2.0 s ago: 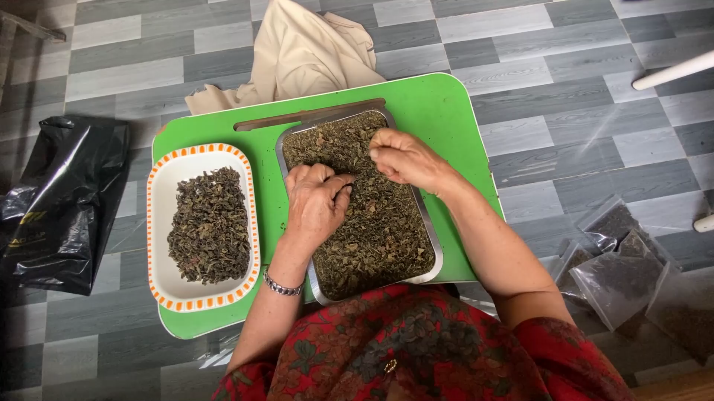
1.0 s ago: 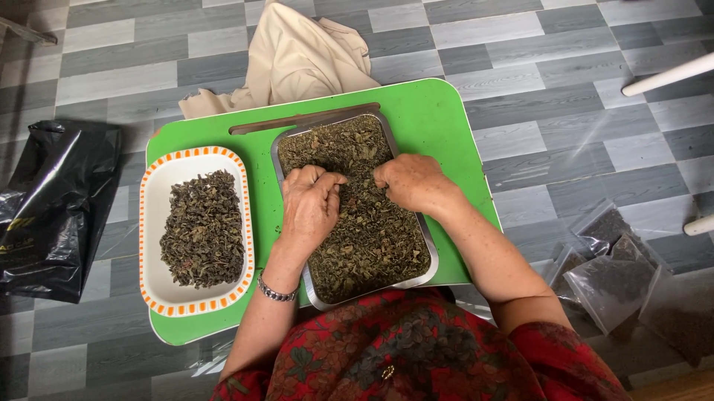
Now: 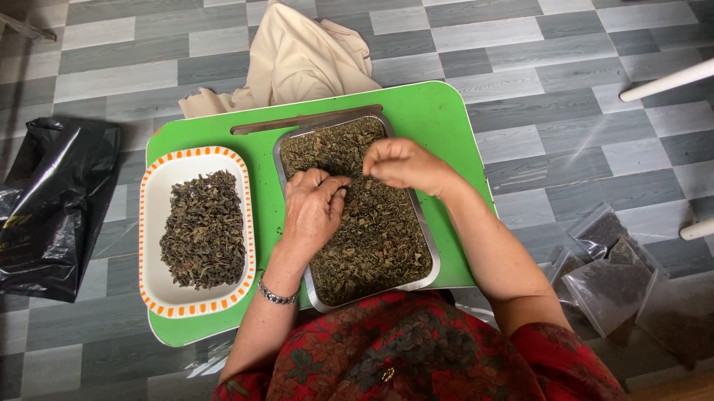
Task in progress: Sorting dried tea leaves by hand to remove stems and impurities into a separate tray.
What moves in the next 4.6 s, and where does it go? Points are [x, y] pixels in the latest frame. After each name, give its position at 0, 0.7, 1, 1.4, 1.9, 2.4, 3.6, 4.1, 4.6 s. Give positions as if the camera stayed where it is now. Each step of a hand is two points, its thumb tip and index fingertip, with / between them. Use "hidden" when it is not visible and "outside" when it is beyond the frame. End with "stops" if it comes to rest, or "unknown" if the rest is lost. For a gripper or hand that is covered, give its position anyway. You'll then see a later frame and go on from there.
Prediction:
left hand: [340, 191]/[348, 184] [341, 194]/[348, 184] [341, 194]/[348, 185] [341, 193]/[347, 185] [341, 192]/[346, 184] [342, 192]/[346, 184] [342, 194]/[347, 184] [344, 195]/[348, 185] [352, 200]/[354, 194]
right hand: [376, 168]/[369, 171] [373, 202]/[366, 189] [372, 190]/[366, 191] [369, 171]/[370, 174] [365, 187]/[349, 180] [365, 157]/[362, 164] [365, 163]/[362, 170] [368, 157]/[363, 168] [371, 207]/[368, 211]

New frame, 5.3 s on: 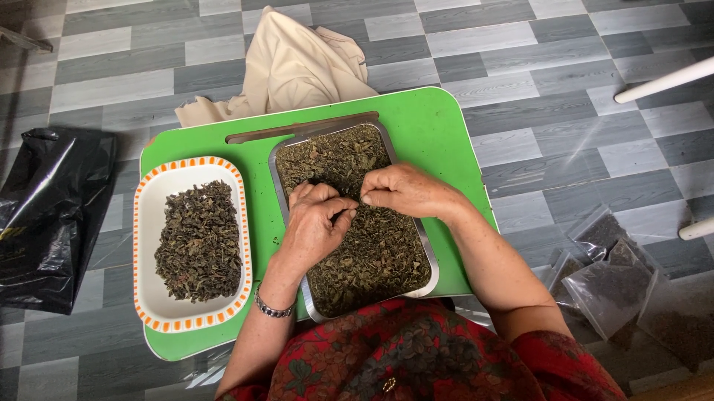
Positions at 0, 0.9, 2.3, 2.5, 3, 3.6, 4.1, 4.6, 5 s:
small handful of dried tea leaves: hidden hidden hidden [331, 211] [342, 205] [334, 204] [320, 205] [312, 205] [316, 210]
left hand: [352, 213]/[355, 210] [361, 229]/[360, 219] [363, 216]/[357, 219] [356, 203]/[357, 210] [337, 193]/[352, 204] [328, 191]/[339, 196] [322, 188]/[328, 180] [312, 183]/[320, 176] [318, 184]/[325, 178]
right hand: [366, 195]/[360, 199] [383, 155]/[373, 169] [378, 150]/[371, 175] [375, 152]/[370, 175] [370, 157]/[364, 179] [357, 189]/[359, 192] [333, 231]/[337, 207] [348, 230]/[341, 220] [352, 236]/[349, 226]

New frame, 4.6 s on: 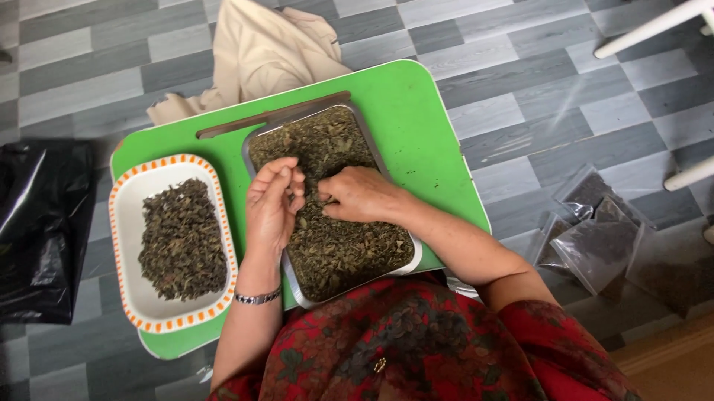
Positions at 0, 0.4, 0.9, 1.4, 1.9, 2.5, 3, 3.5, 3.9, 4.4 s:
small handful of dried tea leaves: hidden hidden hidden [343, 173] [350, 168] [359, 162] [365, 161] [363, 163] [362, 164] hidden
small handful of dried tea leaves: [289, 193] [294, 197] hidden hidden hidden hidden hidden hidden hidden [311, 201]
left hand: [286, 170]/[293, 161] [293, 170]/[300, 164] [295, 171]/[302, 164] [300, 172]/[305, 165] [302, 173]/[307, 167] [300, 174]/[313, 170] [346, 214]/[353, 200] [345, 212]/[348, 203] [346, 213]/[347, 204] [337, 197]/[336, 190]
right hand: [329, 214]/[322, 204] [333, 219]/[329, 209] [334, 183]/[327, 186] [340, 185]/[334, 178] [341, 200]/[342, 198] [342, 145]/[340, 147] [347, 148]/[340, 144] [345, 151]/[336, 148] [343, 151]/[334, 149] [347, 152]/[340, 151]

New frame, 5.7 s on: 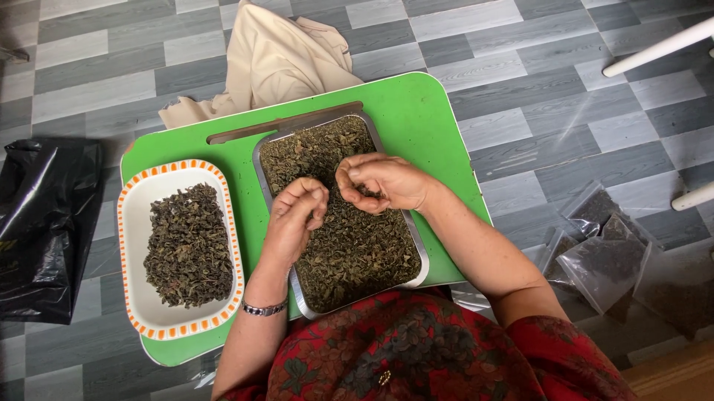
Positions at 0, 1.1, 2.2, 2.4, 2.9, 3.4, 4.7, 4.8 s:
small handful of dried tea leaves: [368, 190] hidden [379, 189] [382, 193] [380, 191] hidden hidden hidden
left hand: [319, 193]/[324, 193] [353, 222]/[354, 216] [358, 231]/[363, 217] [352, 225]/[357, 214] [360, 243]/[367, 236] [317, 192]/[320, 195] [277, 179]/[293, 186] [279, 178]/[295, 185]
right hand: [348, 170]/[344, 186] [359, 207]/[355, 213] [357, 174]/[350, 182] [354, 185]/[351, 190] [352, 183]/[349, 189] [352, 214]/[347, 214] [341, 219]/[334, 217] [340, 215]/[336, 219]

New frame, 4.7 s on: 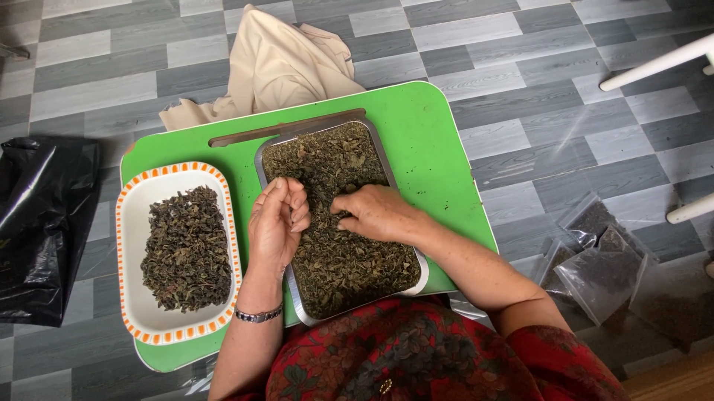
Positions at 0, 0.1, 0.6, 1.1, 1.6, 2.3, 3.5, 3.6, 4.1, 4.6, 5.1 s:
left hand: [280, 181]/[296, 189] [282, 181]/[298, 188] [301, 184]/[316, 189] [325, 192]/[323, 187] [310, 184]/[308, 178] [298, 171]/[298, 164] [302, 178]/[303, 170] [305, 179]/[305, 171] [313, 185]/[310, 178] [314, 191]/[314, 185] [312, 191]/[314, 186]
right hand: [342, 222]/[336, 221] [342, 219]/[337, 222] [341, 194]/[342, 203] [350, 204]/[340, 201] [343, 191]/[342, 195] [333, 196]/[324, 185] [326, 169]/[323, 168] [330, 164]/[326, 165] [327, 165]/[332, 182] [329, 187]/[323, 191] [334, 180]/[330, 187]

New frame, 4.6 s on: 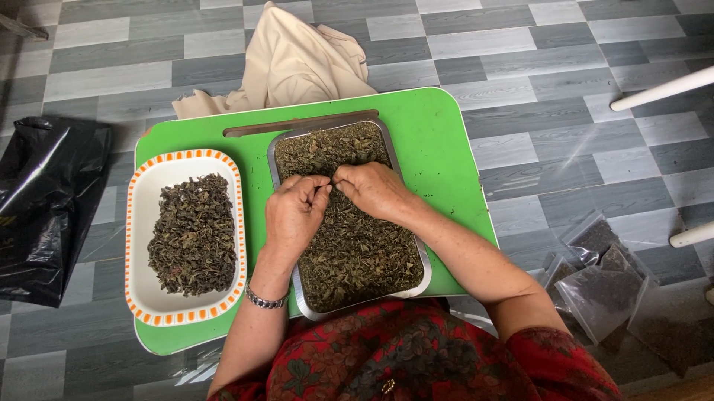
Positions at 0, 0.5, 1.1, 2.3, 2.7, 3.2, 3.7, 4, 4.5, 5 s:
left hand: [327, 188]/[327, 183] [326, 188]/[327, 183] [326, 189]/[328, 185] [317, 189]/[317, 182] [317, 186]/[318, 179] [317, 187]/[318, 180] [322, 187]/[323, 181] [309, 185]/[312, 181] [87, 209]/[115, 185] outside/[463, 400]
right hand: [342, 186]/[335, 190] [347, 179]/[343, 186] [346, 187]/[344, 192] [355, 184]/[345, 192] [340, 188]/[326, 183] [340, 191]/[328, 187] [343, 164]/[334, 162] [317, 124]/[302, 133] [134, 150]/[141, 161] [329, 71]/[345, 72]

